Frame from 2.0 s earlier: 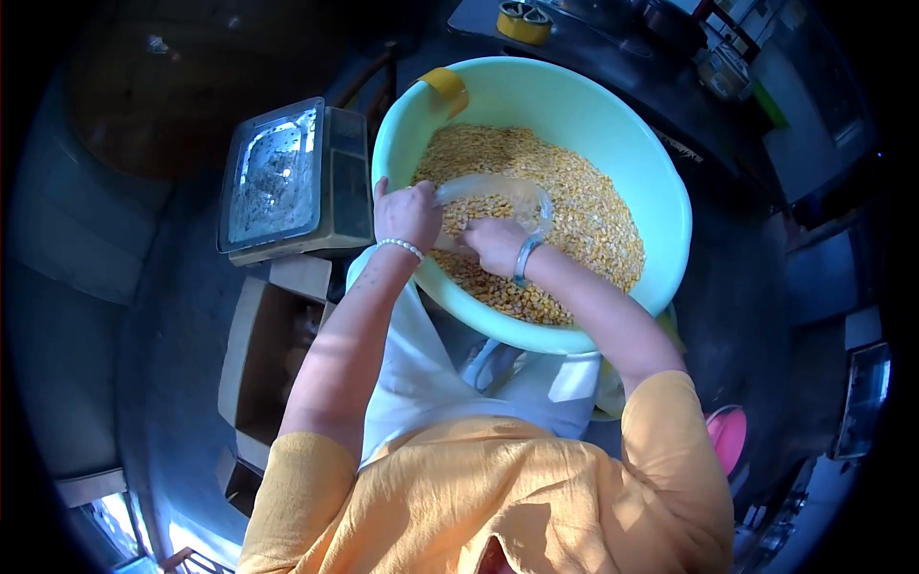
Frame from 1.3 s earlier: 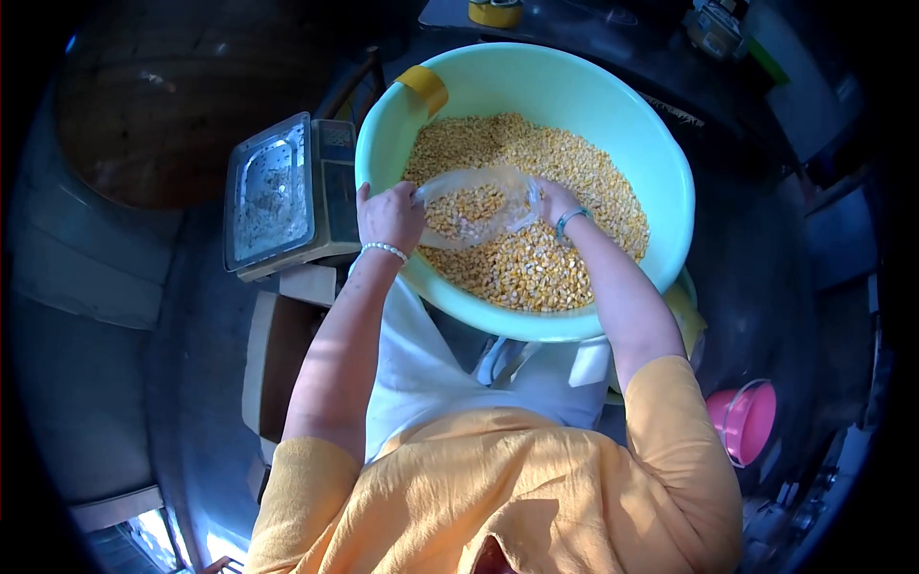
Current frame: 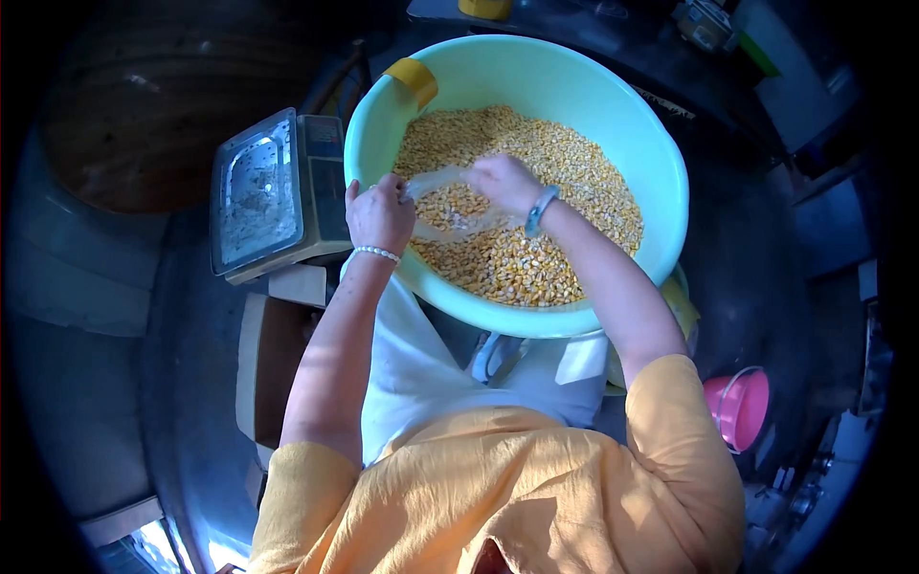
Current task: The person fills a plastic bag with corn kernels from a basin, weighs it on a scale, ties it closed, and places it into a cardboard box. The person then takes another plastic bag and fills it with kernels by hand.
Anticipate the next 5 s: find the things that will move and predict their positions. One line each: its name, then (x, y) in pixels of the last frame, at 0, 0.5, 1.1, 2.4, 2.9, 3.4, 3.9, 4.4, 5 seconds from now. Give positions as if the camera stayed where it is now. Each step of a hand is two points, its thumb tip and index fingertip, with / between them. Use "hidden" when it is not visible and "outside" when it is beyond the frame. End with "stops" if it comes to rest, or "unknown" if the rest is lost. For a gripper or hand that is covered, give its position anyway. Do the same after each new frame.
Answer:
right hand: (462, 178)/(478, 193) (407, 183)/(403, 191) (540, 185)/(548, 177) (522, 187)/(528, 191) (466, 161)/(477, 173) (444, 186)/(449, 188) (488, 210)/(483, 210) (525, 199)/(530, 190) (528, 197)/(528, 200)

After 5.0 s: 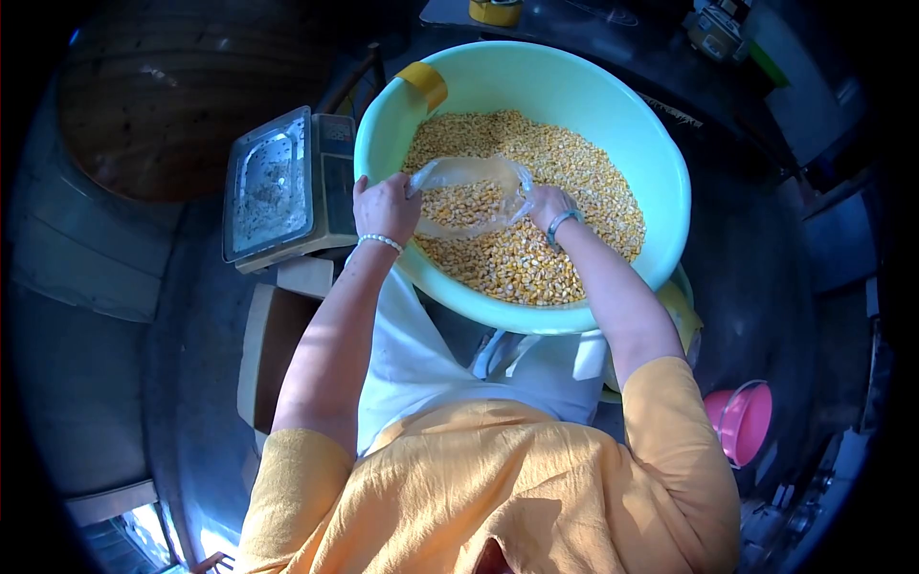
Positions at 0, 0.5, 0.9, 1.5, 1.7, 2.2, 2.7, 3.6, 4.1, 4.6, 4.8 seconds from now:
right hand: (531, 198)/(532, 202) (528, 201)/(530, 202) (551, 172)/(551, 187) (609, 159)/(599, 162) (576, 119)/(565, 135) (466, 184)/(474, 193) (480, 171)/(477, 169) (545, 189)/(552, 191) (601, 161)/(593, 168) (597, 162)/(589, 169) (590, 155)/(586, 164)

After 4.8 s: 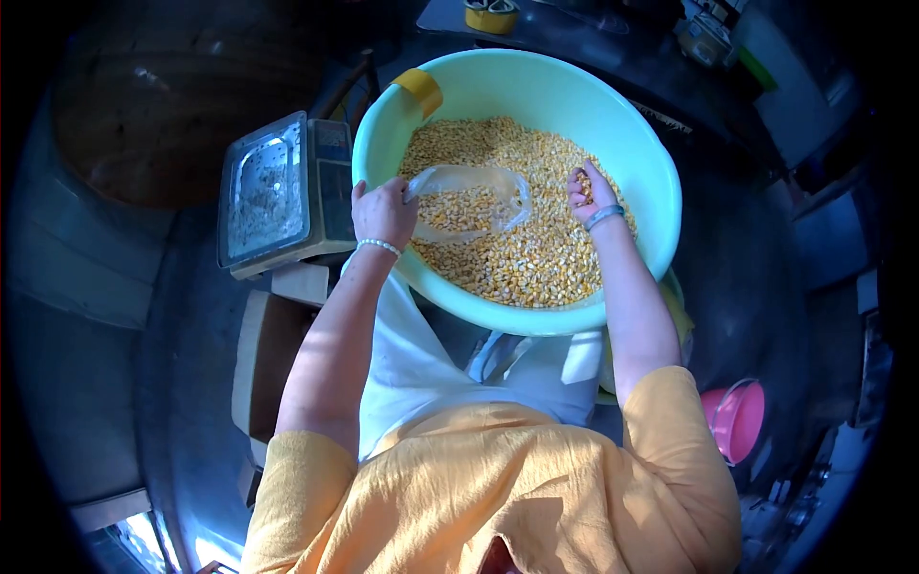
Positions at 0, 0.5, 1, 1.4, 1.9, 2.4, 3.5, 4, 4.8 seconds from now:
clear plastic bag of corn kernels: (467, 202) (462, 202) (449, 204) (444, 202) (450, 201) (461, 197) (464, 199) (465, 198) (440, 202)
right hand: (584, 160)/(579, 169) (540, 143)/(535, 159) (445, 173)/(446, 191) (430, 165)/(431, 182) (438, 164)/(433, 167) (549, 150)/(549, 152) (573, 167)/(562, 178) (585, 168)/(571, 171) (464, 160)/(461, 174)

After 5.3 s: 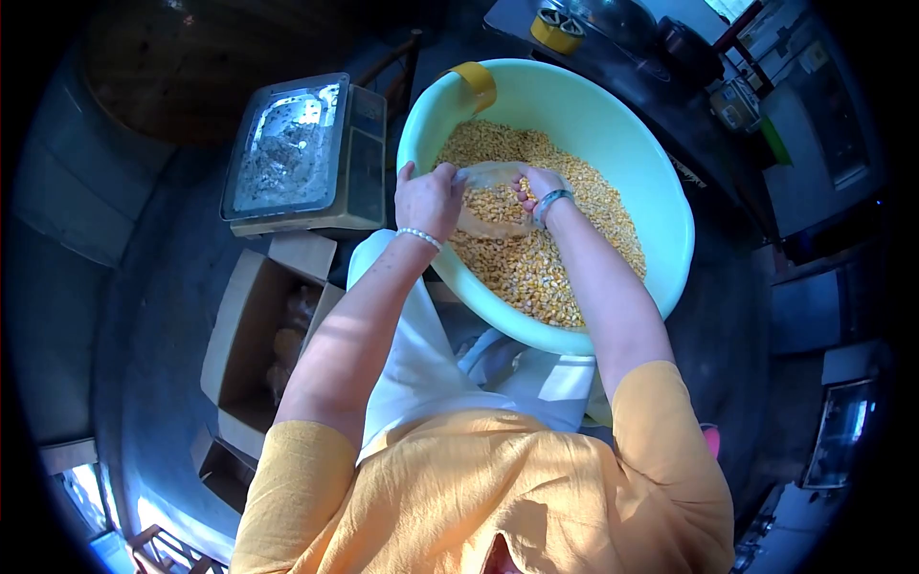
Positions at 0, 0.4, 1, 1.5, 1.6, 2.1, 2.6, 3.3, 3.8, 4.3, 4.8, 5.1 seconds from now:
clear plastic bag of corn kernels: (492, 201) (499, 202) (510, 207) (514, 209) (514, 209) (518, 210) (515, 208) (514, 209) (505, 208) (505, 208) (502, 210) (511, 205)
left hand: (458, 177)/(455, 180) (461, 178)/(456, 181) (465, 183)/(457, 183) (466, 184)/(461, 182) (466, 184)/(459, 182) (483, 196)/(465, 181) (463, 188)/(459, 183) stops
right hand: (518, 170)/(518, 178) (525, 177)/(524, 179) (496, 256)/(497, 253) (586, 181)/(588, 175) (577, 204)/(588, 195) (548, 225)/(558, 224) (577, 206)/(576, 214) (625, 187)/(617, 195) (487, 192)/(488, 203) (449, 173)/(446, 177) (484, 181)/(470, 174) (587, 167)/(580, 161)

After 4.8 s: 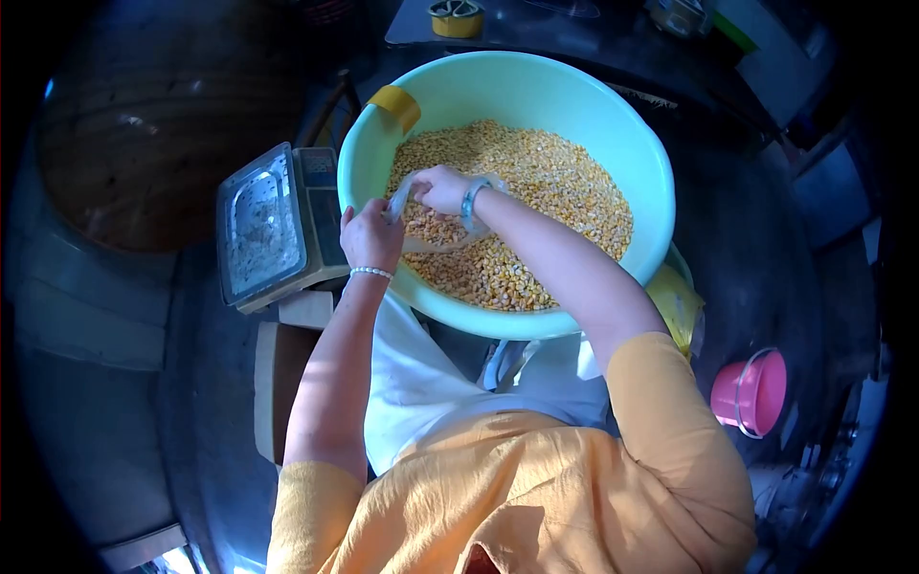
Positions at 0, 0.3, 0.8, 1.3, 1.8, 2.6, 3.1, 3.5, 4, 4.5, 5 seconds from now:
clear plastic bag of corn kernels: (444, 218) (448, 210) (449, 211) (451, 210) (452, 209) (425, 217) (426, 216) (433, 215) (447, 209) stops
right hand: (420, 197)/(407, 195) (514, 141)/(507, 138) (504, 207)/(516, 203) (536, 173)/(535, 181) (575, 164)/(568, 168) (435, 175)/(439, 191) (437, 182)/(446, 187) (432, 183)/(427, 189) (523, 200)/(537, 191) (505, 209)/(517, 204) (549, 169)/(547, 175)

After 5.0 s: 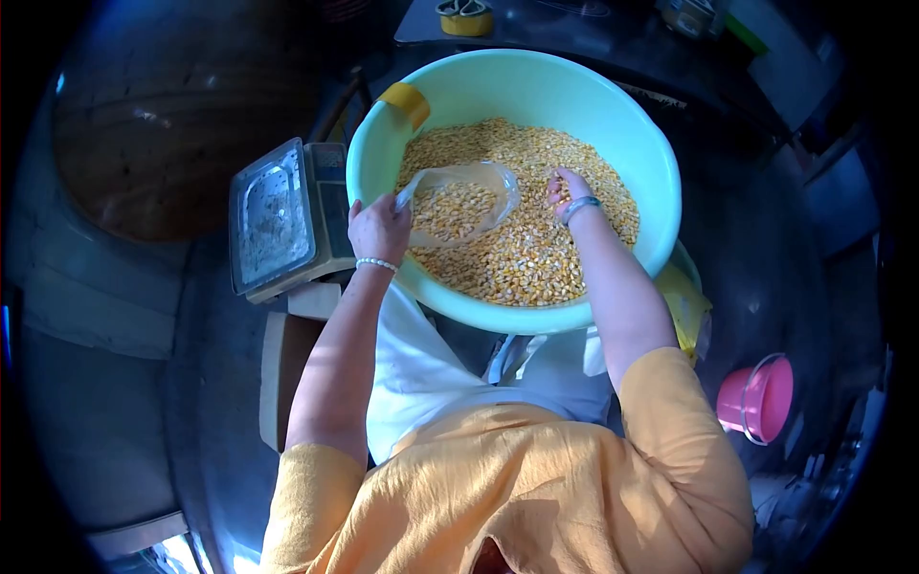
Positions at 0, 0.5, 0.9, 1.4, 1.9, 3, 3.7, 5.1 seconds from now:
clear plastic bag of corn kernels: (458, 204) (459, 203) (455, 204) (437, 211) (427, 211) (437, 205) (457, 199) (453, 199)
left hand: (402, 204)/(397, 208) (404, 204)/(399, 209) (401, 204)/(398, 210) (394, 198)/(393, 206) (391, 191)/(392, 211) (400, 197)/(394, 202) (405, 203)/(398, 206) (388, 181)/(383, 177)
right hand: (556, 166)/(554, 173) (577, 162)/(570, 168) (571, 135)/(565, 146) (460, 151)/(462, 165) (415, 176)/(421, 189) (445, 163)/(438, 165) (519, 200)/(523, 202) (510, 151)/(508, 164)

